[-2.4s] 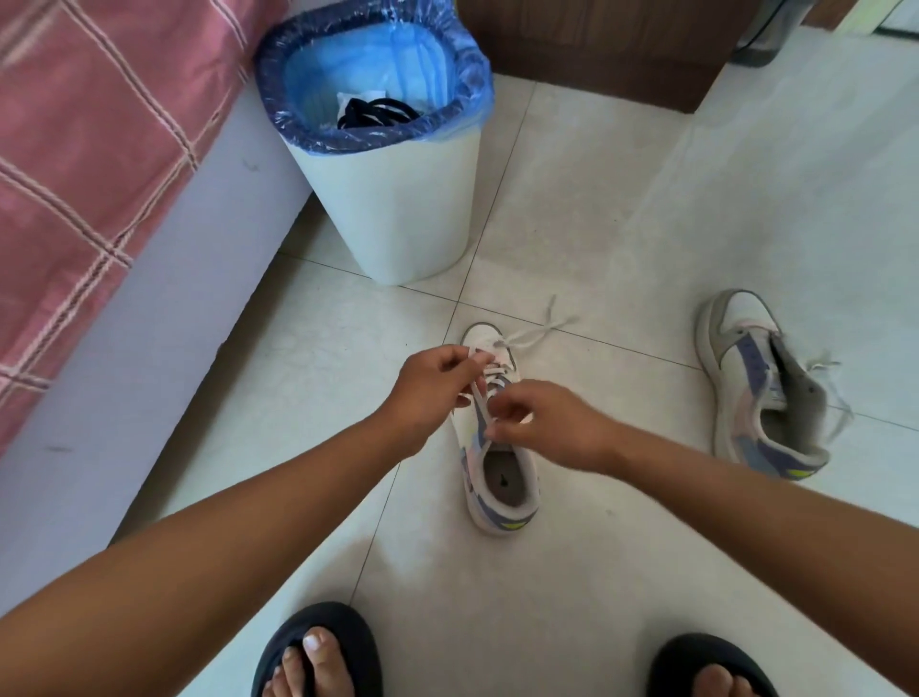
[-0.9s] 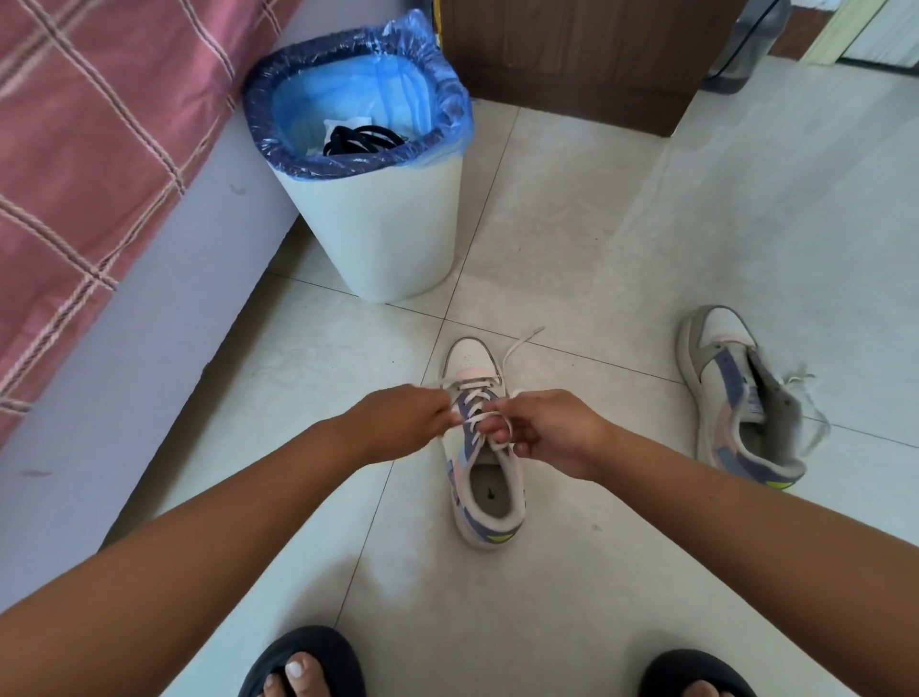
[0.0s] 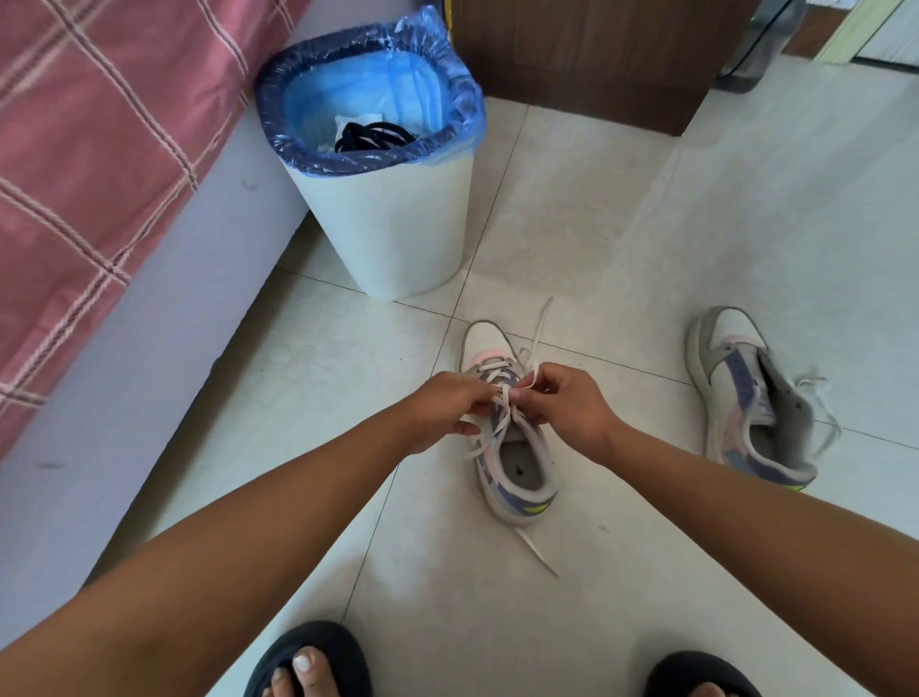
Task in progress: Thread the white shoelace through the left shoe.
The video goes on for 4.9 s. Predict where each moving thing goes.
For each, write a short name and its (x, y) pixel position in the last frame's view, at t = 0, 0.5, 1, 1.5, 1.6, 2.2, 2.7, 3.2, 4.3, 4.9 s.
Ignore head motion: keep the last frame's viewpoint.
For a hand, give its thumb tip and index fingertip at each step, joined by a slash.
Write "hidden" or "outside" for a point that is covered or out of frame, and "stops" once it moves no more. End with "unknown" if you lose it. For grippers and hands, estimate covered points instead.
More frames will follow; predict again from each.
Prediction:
white shoelace: (504, 395) (503, 401) (509, 396) (509, 399) (507, 410) (488, 380) (487, 405) (499, 384) (506, 410) (503, 382)
left hand: (498, 389)/(504, 397) (373, 359)/(370, 375) (496, 395)/(503, 396) (477, 380)/(501, 388) (462, 384)/(485, 397) (472, 354)/(488, 372) (461, 438)/(441, 466) (496, 395)/(518, 389) (452, 374)/(445, 392) (501, 326)/(492, 330)
right hand: (508, 394)/(517, 396) (527, 394)/(533, 399) (517, 388)/(520, 390) (547, 368)/(536, 376) (554, 369)/(544, 379) (484, 399)/(498, 421) (498, 400)/(488, 403) (511, 406)/(498, 397) (535, 443)/(558, 457) (526, 378)/(511, 382)

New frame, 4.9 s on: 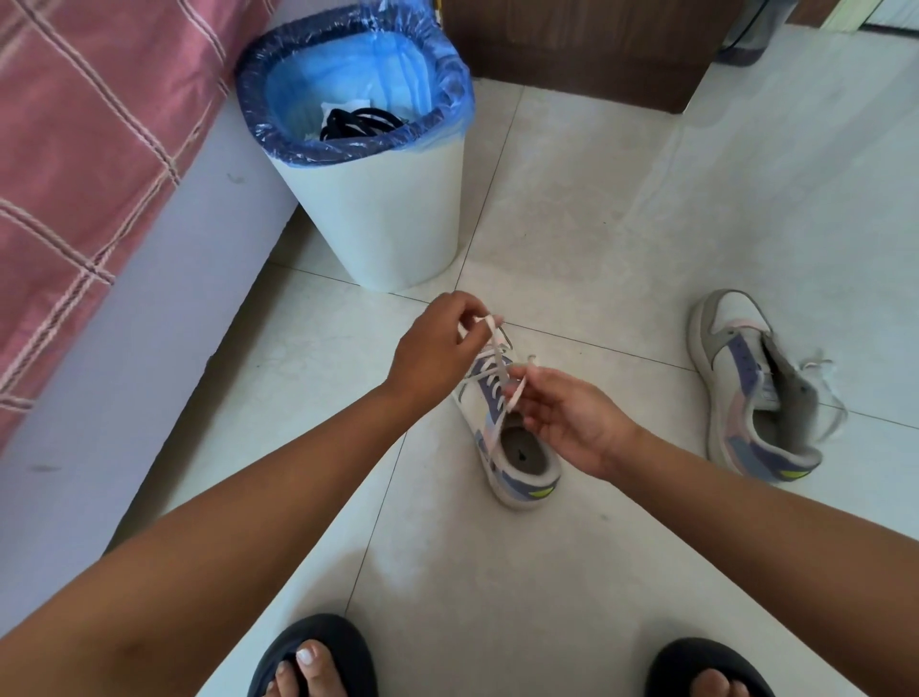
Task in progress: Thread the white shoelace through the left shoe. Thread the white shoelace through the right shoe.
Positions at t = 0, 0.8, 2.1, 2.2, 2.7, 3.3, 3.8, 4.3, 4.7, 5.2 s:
white and purple sneaker: (504, 412) (500, 400) (507, 395) (506, 395) (512, 394) (547, 346) (562, 351) stops
white and purple sneaker: (751, 388) (751, 388) (751, 388) (751, 388) (751, 388) (727, 401) stops
white shoelace: (498, 374) (494, 379) (500, 372) (501, 371) (564, 319) stops
white shoelace: (827, 388) (827, 388) (827, 388) (827, 388) (827, 388) (827, 388) (795, 390) (872, 360) outside outside
left hand: (497, 316)/(487, 320) (465, 393)/(452, 414) (458, 330)/(456, 334) (443, 338)/(440, 342) (497, 364)/(472, 328) (531, 352)/(541, 299) (736, 427)/(710, 354) (866, 325)/(857, 319) (832, 154)/(819, 193) outside
right hand: (524, 369)/(508, 373) (516, 365)/(512, 360) (537, 398)/(542, 409) (539, 398)/(547, 410) (680, 376)/(676, 360) (743, 414)/(736, 401) (802, 361)/(803, 349) (841, 309)/(826, 316) outside outside

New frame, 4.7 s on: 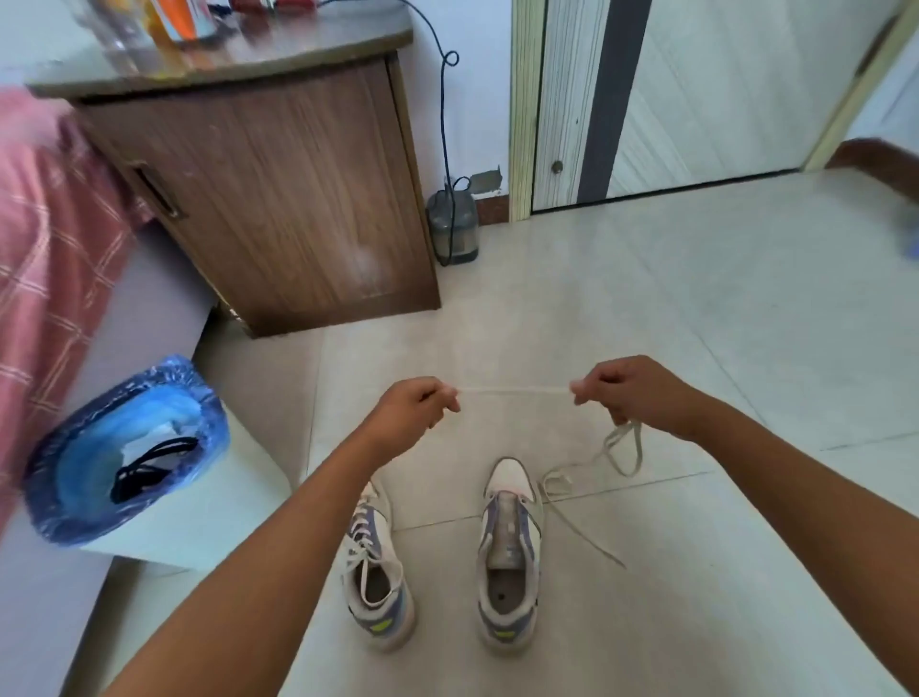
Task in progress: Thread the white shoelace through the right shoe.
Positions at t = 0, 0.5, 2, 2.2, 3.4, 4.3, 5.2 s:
white shoelace: (582, 410) (513, 311) (505, 306) (514, 293) (516, 261) (501, 269) (495, 442)
left hand: (452, 388)/(458, 410) (468, 263)/(478, 291) (394, 236)/(392, 251) (336, 235)/(335, 235) (466, 229)/(486, 237) (465, 251)/(475, 274) (414, 331)/(419, 344)
right hand: (571, 384)/(576, 403) (498, 272)/(496, 293) (466, 267)/(466, 298) (481, 256)/(465, 279) (509, 228)/(508, 211) (526, 205)/(504, 231) (642, 285)/(677, 283)

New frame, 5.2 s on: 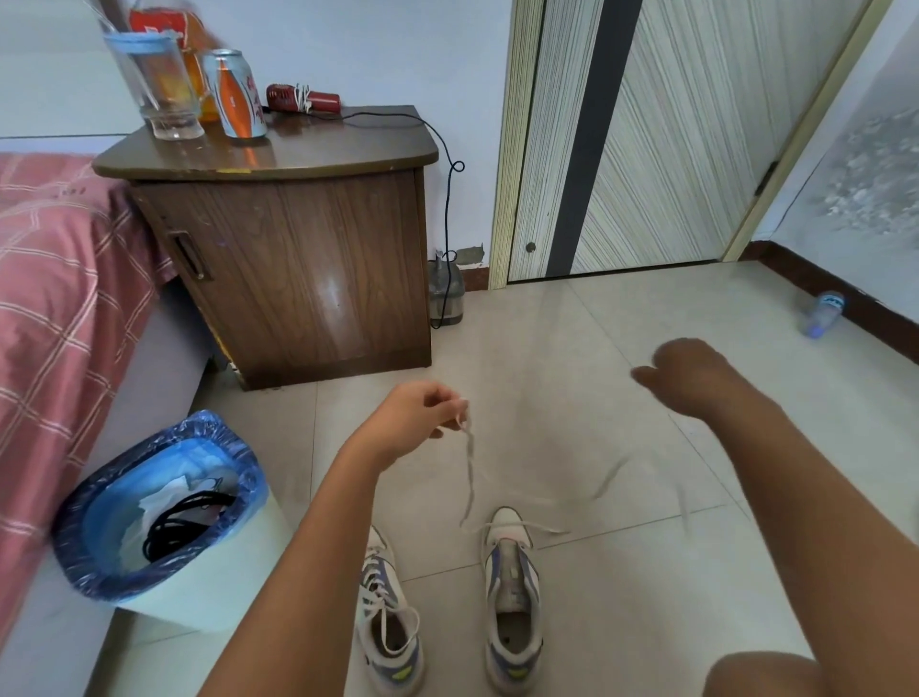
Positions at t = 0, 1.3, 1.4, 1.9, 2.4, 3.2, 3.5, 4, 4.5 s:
white shoelace: (531, 493) (527, 429) (518, 431) (583, 362) (491, 440) (509, 378) (520, 421) (480, 403) (504, 442)
left hand: (462, 401)/(466, 411) (502, 381)/(504, 410) (491, 381)/(489, 410) (407, 401)/(405, 426) (499, 395)/(501, 430) (338, 419)/(337, 430) (480, 382)/(493, 402) (440, 391)/(443, 409) (448, 410)/(445, 426)
right hand: (634, 369)/(656, 367) (497, 378)/(498, 409) (507, 387)/(515, 414) (624, 336)/(636, 353) (491, 403)/(495, 425) (668, 322)/(686, 339) (533, 395)/(533, 416) (581, 406)/(586, 430) (651, 483)/(657, 503)

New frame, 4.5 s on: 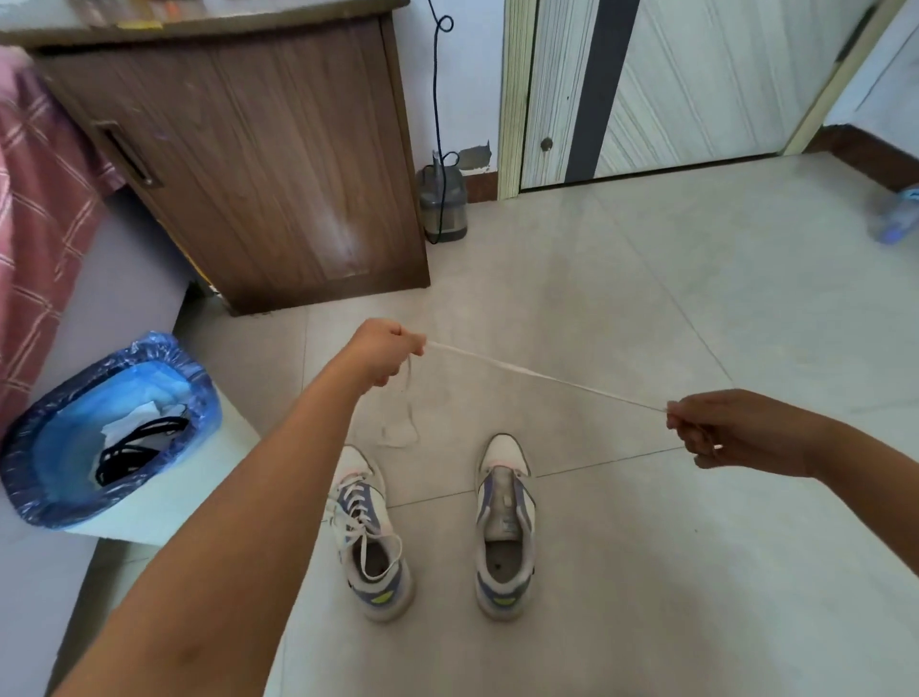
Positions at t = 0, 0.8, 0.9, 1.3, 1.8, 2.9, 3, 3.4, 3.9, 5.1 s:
white and purple sneaker: (504, 527) (504, 527) (504, 527) (504, 527) (504, 527) (504, 527) (504, 527) (504, 527) (504, 527) (523, 557)
white shoelace: (488, 361) (503, 412) (502, 414) (495, 416) (491, 421) stops
left hand: (424, 325)/(420, 343) (474, 521)/(485, 532) (458, 502)/(473, 513) (452, 471)/(465, 469) (485, 482)/(498, 490) (478, 503)/(487, 516) (478, 504)/(485, 522) (487, 505)/(487, 521) (485, 508)/(476, 500) (488, 525)/(473, 515)
right hand: (664, 406)/(670, 430) (543, 534)/(546, 542) (547, 514)/(545, 528) (482, 509)/(501, 519) (486, 480)/(501, 487) (535, 501)/(531, 494) (534, 501)/(531, 496) (524, 503)/(525, 489) (523, 506)/(547, 475) (536, 542)/(530, 536)

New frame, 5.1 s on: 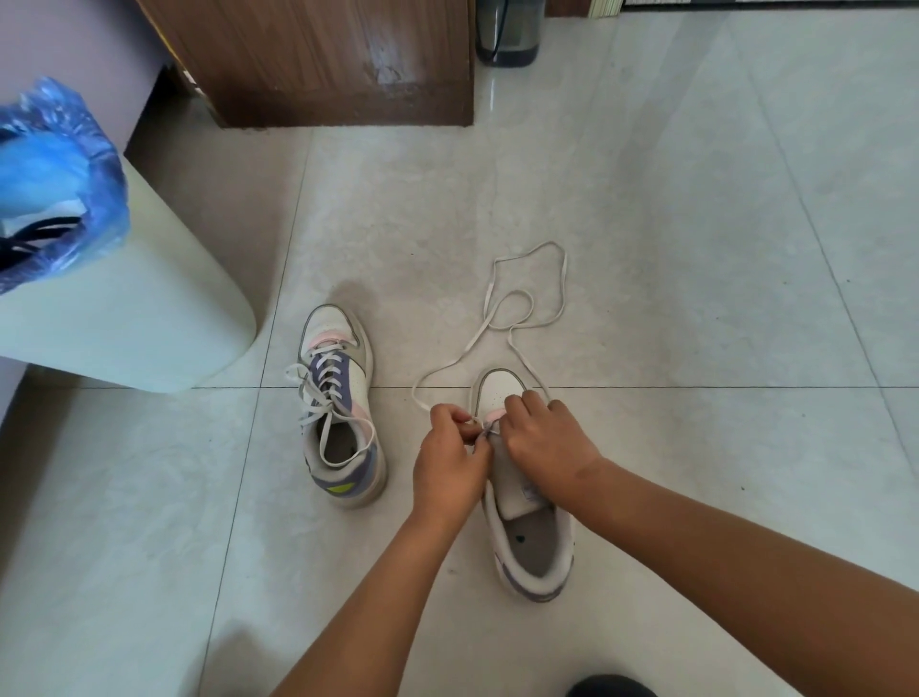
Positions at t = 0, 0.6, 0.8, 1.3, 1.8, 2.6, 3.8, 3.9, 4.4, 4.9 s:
white and purple sneaker: (521, 486) (525, 485) (523, 483) (518, 478) (517, 469) (514, 468) (515, 469) (515, 469) (534, 456) (535, 446)
white shoelace: (510, 309) (509, 310) (510, 309) (509, 311) (517, 319) (515, 318) (516, 320) (516, 320) (537, 386) (533, 420)
left hand: (485, 431)/(469, 416) (491, 428)/(478, 423) (494, 428)/(478, 423) (495, 478)/(477, 423) (512, 459)/(498, 410) (507, 427)/(516, 416) (537, 454)/(499, 401) (553, 463)/(508, 406) (558, 455)/(496, 380) (552, 443)/(556, 446)
right hand: (541, 463)/(535, 455) (509, 424)/(509, 425) (510, 447)/(513, 447) (518, 457)/(510, 444) (534, 453)/(536, 455) (510, 424)/(509, 410) (514, 426)/(517, 422) (515, 437)/(517, 438) (552, 590)/(547, 573) (605, 501)/(590, 469)

